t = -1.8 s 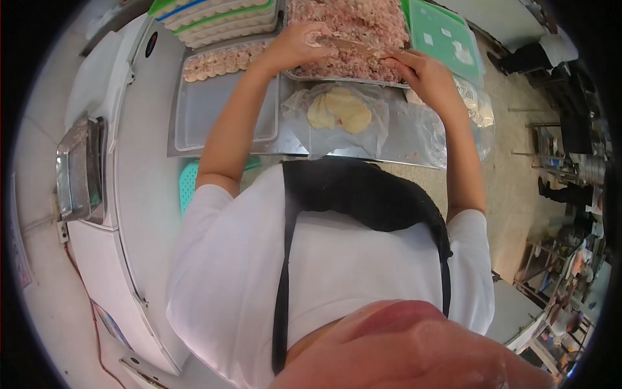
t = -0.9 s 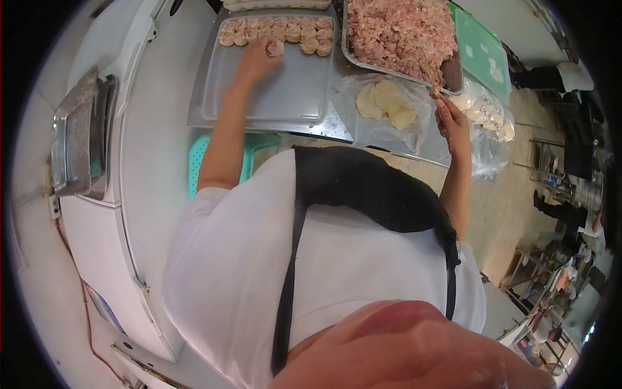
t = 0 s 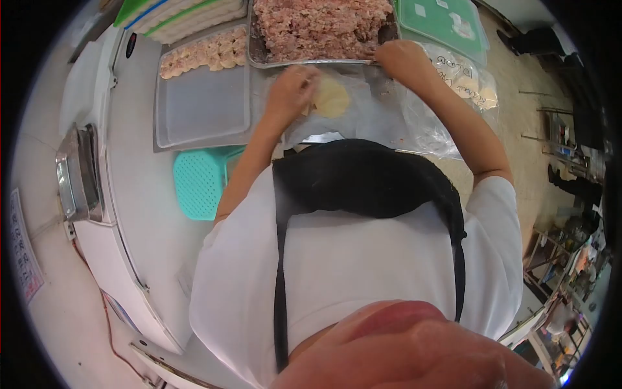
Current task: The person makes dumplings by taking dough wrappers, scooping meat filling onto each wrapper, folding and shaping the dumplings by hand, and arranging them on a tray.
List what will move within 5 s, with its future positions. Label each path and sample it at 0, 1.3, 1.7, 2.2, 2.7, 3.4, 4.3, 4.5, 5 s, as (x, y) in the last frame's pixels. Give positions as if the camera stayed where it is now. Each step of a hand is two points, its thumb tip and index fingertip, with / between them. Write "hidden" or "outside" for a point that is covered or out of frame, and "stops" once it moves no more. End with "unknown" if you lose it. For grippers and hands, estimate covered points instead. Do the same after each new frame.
metal filling spatula: (358, 61) (351, 25) (305, 21) (309, 28) (353, 14) (337, 18) (332, 13) (340, 18) (361, 19)
dumpling wrapper shaped into a dumpling: hidden (300, 47) (270, 20) (264, 32) (332, 3) (292, 9) (281, 6) (295, 13) (334, 8)
dumpling wrapper shaped into a dumpling: hidden hidden hidden (308, 51) (329, 49) (356, 79) stops
left hand: (316, 87)/(317, 75) (292, 41)/(295, 43) (241, 4)/outside (233, 17)/(259, 8) (334, 19)/outside (305, 22)/(302, 14) (307, 23)/(300, 13) (320, 26)/(309, 13) (340, 24)/outside
right hand: (380, 56)/(387, 53) (364, 28)/(357, 32) (312, 26)/(312, 19) (343, 41)/(337, 31) (369, 26)/(358, 21) (370, 40)/(361, 27) (372, 28)/(371, 16) (362, 38)/(360, 32) (398, 31)/(388, 26)

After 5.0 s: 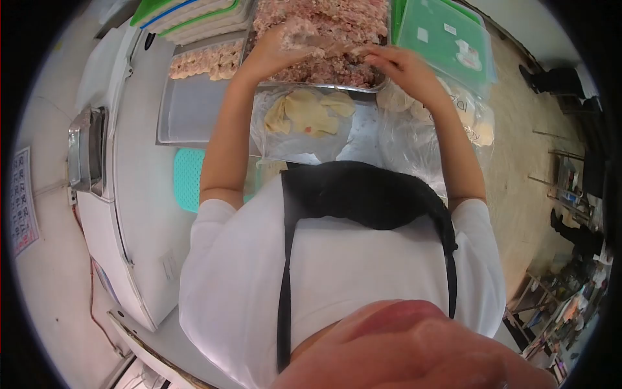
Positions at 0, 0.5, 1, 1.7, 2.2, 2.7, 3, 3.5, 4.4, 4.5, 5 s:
metal filling spatula: (336, 46) (359, 46) (360, 45) (262, 70) (202, 86) (319, 107) (335, 98) (370, 62) (333, 76) (321, 78) (275, 46)
dumpling wrapper shaped into a dumpling: (296, 38) (311, 33) (299, 38) (236, 67) (173, 89) (196, 83) (207, 72) stops
dumpling wrapper shaped into a dumpling: (338, 102) (338, 102) (338, 102) (338, 102) (338, 102) (338, 102) (338, 102) (343, 107) (254, 84) (250, 80) (265, 36)
left hand: (313, 51)/(311, 24) (324, 39)/(311, 1) (326, 53)/(324, 30) (259, 76)/(260, 53) (189, 95)/(188, 77) (202, 86)/(194, 73) (217, 75)/(205, 59) (341, 114)/(344, 103) (240, 88)/(246, 81) (241, 80)/(245, 71) (223, 27)/(252, 16)
right hand: (372, 59)/(366, 52) (384, 56)/(376, 61) (392, 60)/(386, 55) (301, 77)/(298, 61) (223, 100)/(230, 83) (325, 137)/(328, 131) (344, 119)/(345, 121) (395, 67)/(409, 67) (342, 81)/(356, 83) (338, 81)/(347, 82) (284, 56)/(288, 45)

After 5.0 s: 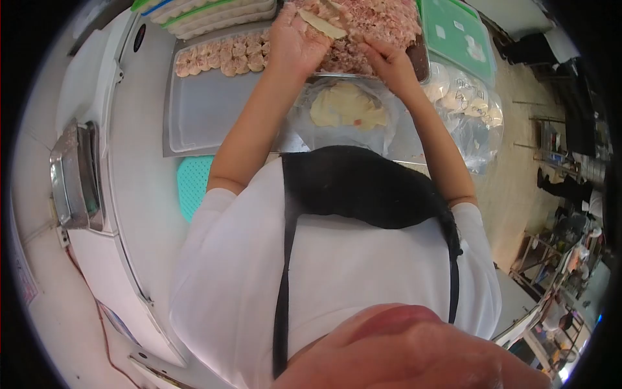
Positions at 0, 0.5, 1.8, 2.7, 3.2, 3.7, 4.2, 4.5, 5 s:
metal filling spatula: (350, 35) (346, 37) (418, 55) (311, 60) (375, 84) (387, 76) (389, 71) (400, 75) (400, 69)
dumpling wrapper shaped into a dumpling: (322, 23) (306, 31) (353, 38) (279, 51) (199, 82) (216, 67) (216, 73) stops
dumpling wrapper shaped into a dumpling: hidden hidden hidden hidden hidden hidden hidden (342, 105) (323, 86)
left hand: (285, 6)/outside (280, 9)/(314, 4) (370, 54)/(348, 18) (304, 66)/(295, 39) (208, 89)/(194, 76) (224, 71)/(210, 61) (341, 105)/(343, 93) (345, 108)/(341, 101) (307, 72)/(309, 71)
right hand: (365, 46)/(360, 36) (388, 63)/(383, 47) (437, 63)/(431, 52) (360, 80)/(355, 63) (387, 113)/(381, 105) (406, 104)/(399, 105) (412, 77)/(412, 76) (418, 76)/(421, 75) (417, 68)/(420, 68)

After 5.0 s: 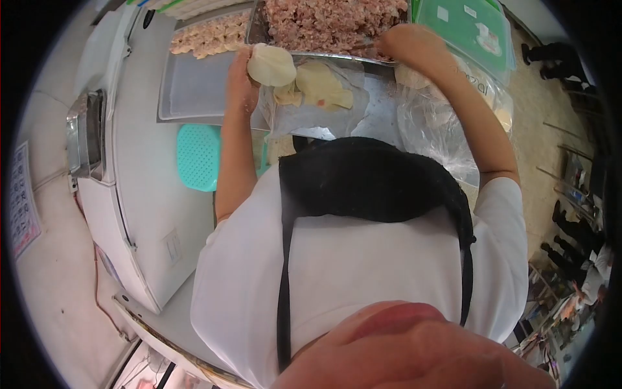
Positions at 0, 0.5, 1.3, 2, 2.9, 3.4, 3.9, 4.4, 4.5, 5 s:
metal filling spatula: (363, 46) (358, 39) (321, 11) (335, 11) (388, 27) (376, 13) (359, 20) (369, 30) (373, 26) (338, 19)
dumpling wrapper shaped into a dumpling: (271, 65) (270, 68) outside (291, 1) (320, 3) (322, 9) (314, 10) (308, 19) (307, 14) (306, 14)
left hand: (253, 53)/(258, 51) (268, 67)/(274, 60) outside outside (342, 21)/outside (340, 23)/(335, 9) (341, 29)/outside (320, 31)/(311, 11) (327, 30)/outside (328, 26)/(320, 11)
right hand: (384, 45)/(391, 46) (375, 41)/(389, 48) (327, 23)/(334, 19) (368, 27)/(371, 22) (417, 38)/(415, 35) (413, 32)/(408, 24) (400, 37)/(392, 33) (392, 38)/(389, 31) (400, 34)/(396, 29) (383, 35)/(379, 25)

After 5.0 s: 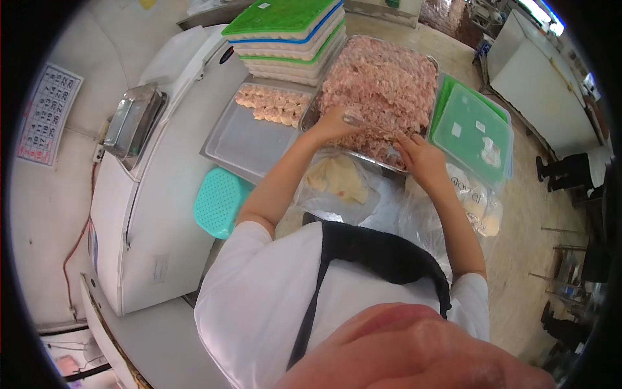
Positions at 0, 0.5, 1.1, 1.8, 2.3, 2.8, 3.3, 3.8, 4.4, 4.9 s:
metal filling spatula: (373, 129) (357, 131) (289, 111) (342, 133) (352, 138) (362, 124) (382, 142) (396, 145) (370, 145) (342, 143)
dumpling wrapper shaped into a dumpling: (352, 118) (340, 117) (283, 102) (241, 113) (250, 112) stops
dumpling wrapper shaped into a dumpling: hidden hidden hidden hidden hidden hidden hidden (339, 163) (324, 169) (320, 159)
left hand: (365, 133)/(362, 117) (347, 133)/(356, 119) (289, 116)/(294, 101) (244, 118)/(239, 103) (252, 115)/(248, 95) (252, 117)/(249, 99) (348, 173)/(359, 157) (331, 166)/(330, 162) (321, 157)/(326, 153) (314, 150)/(321, 151)
right hand: (402, 148)/(401, 139) (383, 154)/(383, 145) (309, 132)/(315, 121) (342, 143)/(348, 139) (352, 152)/(358, 148) (368, 147)/(373, 152) (403, 144)/(413, 145) (418, 152)/(423, 154) (384, 151)/(389, 155) (354, 145)/(359, 150)

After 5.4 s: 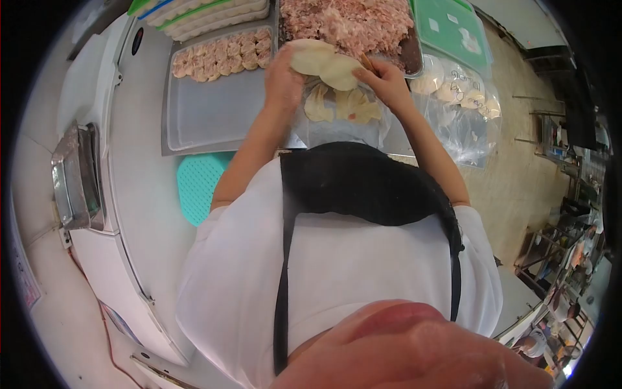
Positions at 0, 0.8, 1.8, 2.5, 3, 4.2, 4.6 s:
metal filling spatula: (362, 58) (351, 42) (399, 36) (414, 32) (374, 31) (384, 38) (371, 49)
dumpling wrapper shaped into a dumpling: (311, 56) (307, 35) (359, 27) (353, 23) (345, 27) (353, 28) (326, 33)
left hand: (295, 47)/(306, 43) (271, 18)/(305, 11) (379, 42)/(372, 17) (375, 34)/(356, 8) (363, 37)/(351, 20) (374, 44)/(366, 27) (346, 49)/(341, 28)
right hand: (355, 70)/(359, 76) (384, 59)/(385, 50) (431, 55)/(417, 47) (434, 43)/(422, 36) (402, 49)/(398, 40) (424, 57)/(418, 42) (409, 62)/(399, 46)

